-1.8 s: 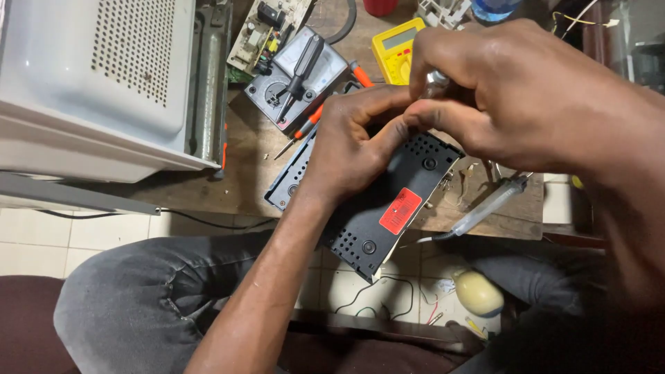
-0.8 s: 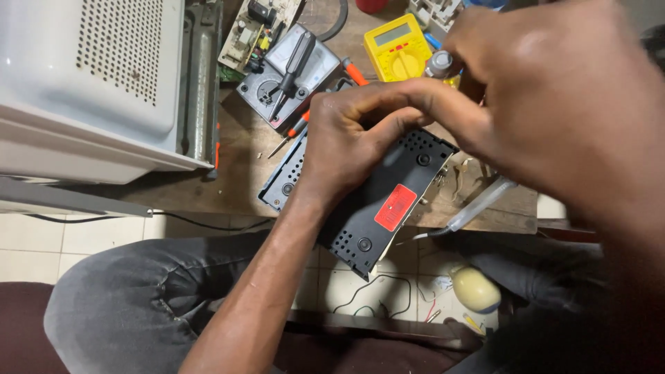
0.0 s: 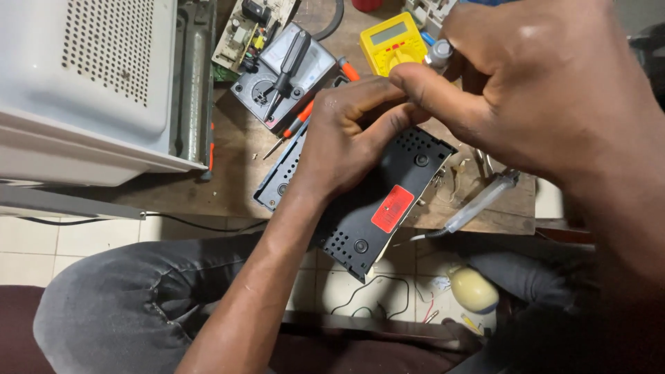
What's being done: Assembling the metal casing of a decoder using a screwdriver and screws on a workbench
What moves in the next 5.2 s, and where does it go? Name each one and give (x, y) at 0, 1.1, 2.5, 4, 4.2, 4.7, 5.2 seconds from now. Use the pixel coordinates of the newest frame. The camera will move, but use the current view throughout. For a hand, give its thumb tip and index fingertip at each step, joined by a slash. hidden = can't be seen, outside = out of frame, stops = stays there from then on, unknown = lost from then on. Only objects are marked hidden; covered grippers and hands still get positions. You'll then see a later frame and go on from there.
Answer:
clear-handled screwdriver with silver cap: (436, 59) (428, 77) (414, 63) (429, 59) (432, 62) (423, 53) (415, 54)
left hand: (422, 109)/(424, 101) (421, 114)/(422, 99) (422, 106)/(420, 102) (417, 102)/(429, 101) (417, 104)/(435, 92) (413, 106)/(421, 101) (421, 110)/(417, 102)
right hand: (405, 64)/(485, 79) (400, 101)/(472, 93) (396, 83)/(446, 75) (412, 43)/(505, 69) (410, 52)/(496, 70) (396, 68)/(465, 67) (395, 81)/(454, 79)

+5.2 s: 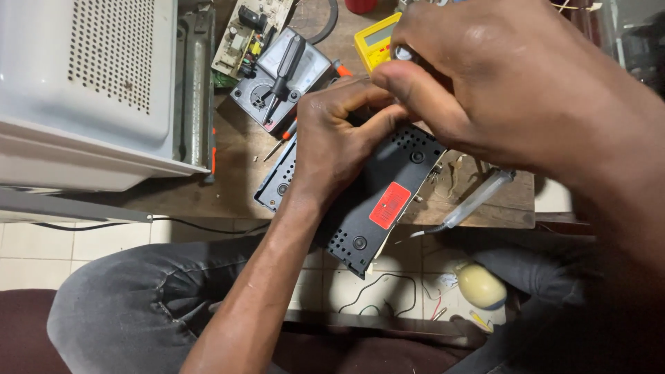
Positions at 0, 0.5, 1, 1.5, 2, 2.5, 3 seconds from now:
clear-handled screwdriver with silver cap: (402, 56) (424, 49) (422, 59) (419, 70) (415, 60) (421, 54) (422, 48)
left hand: (412, 110)/(408, 102) (410, 107)/(418, 81) (409, 108)/(413, 110) (413, 112)/(415, 105) (412, 108)/(411, 95) (410, 103)/(420, 97) (411, 100)/(412, 109)
right hand: (384, 82)/(442, 79) (390, 46)/(469, 68) (391, 63)/(461, 72) (384, 87)/(447, 62) (388, 73)/(439, 63) (401, 70)/(440, 50) (400, 56)/(437, 47)

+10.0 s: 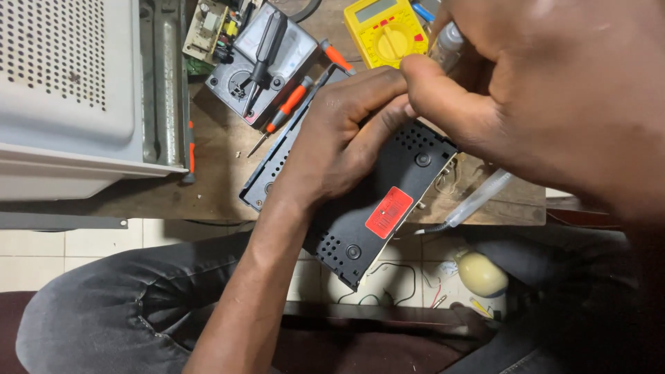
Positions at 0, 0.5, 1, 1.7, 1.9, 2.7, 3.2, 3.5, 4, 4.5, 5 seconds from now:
left hand: (418, 103)/(424, 107) (418, 113)/(422, 107) (411, 120)/(405, 132) (426, 104)/(422, 114) (422, 105)/(417, 116) (420, 106)/(415, 118) (419, 111)/(427, 108) (416, 108)/(419, 116) (396, 108)/(387, 127) (419, 113)/(419, 108) (418, 112)/(437, 96)

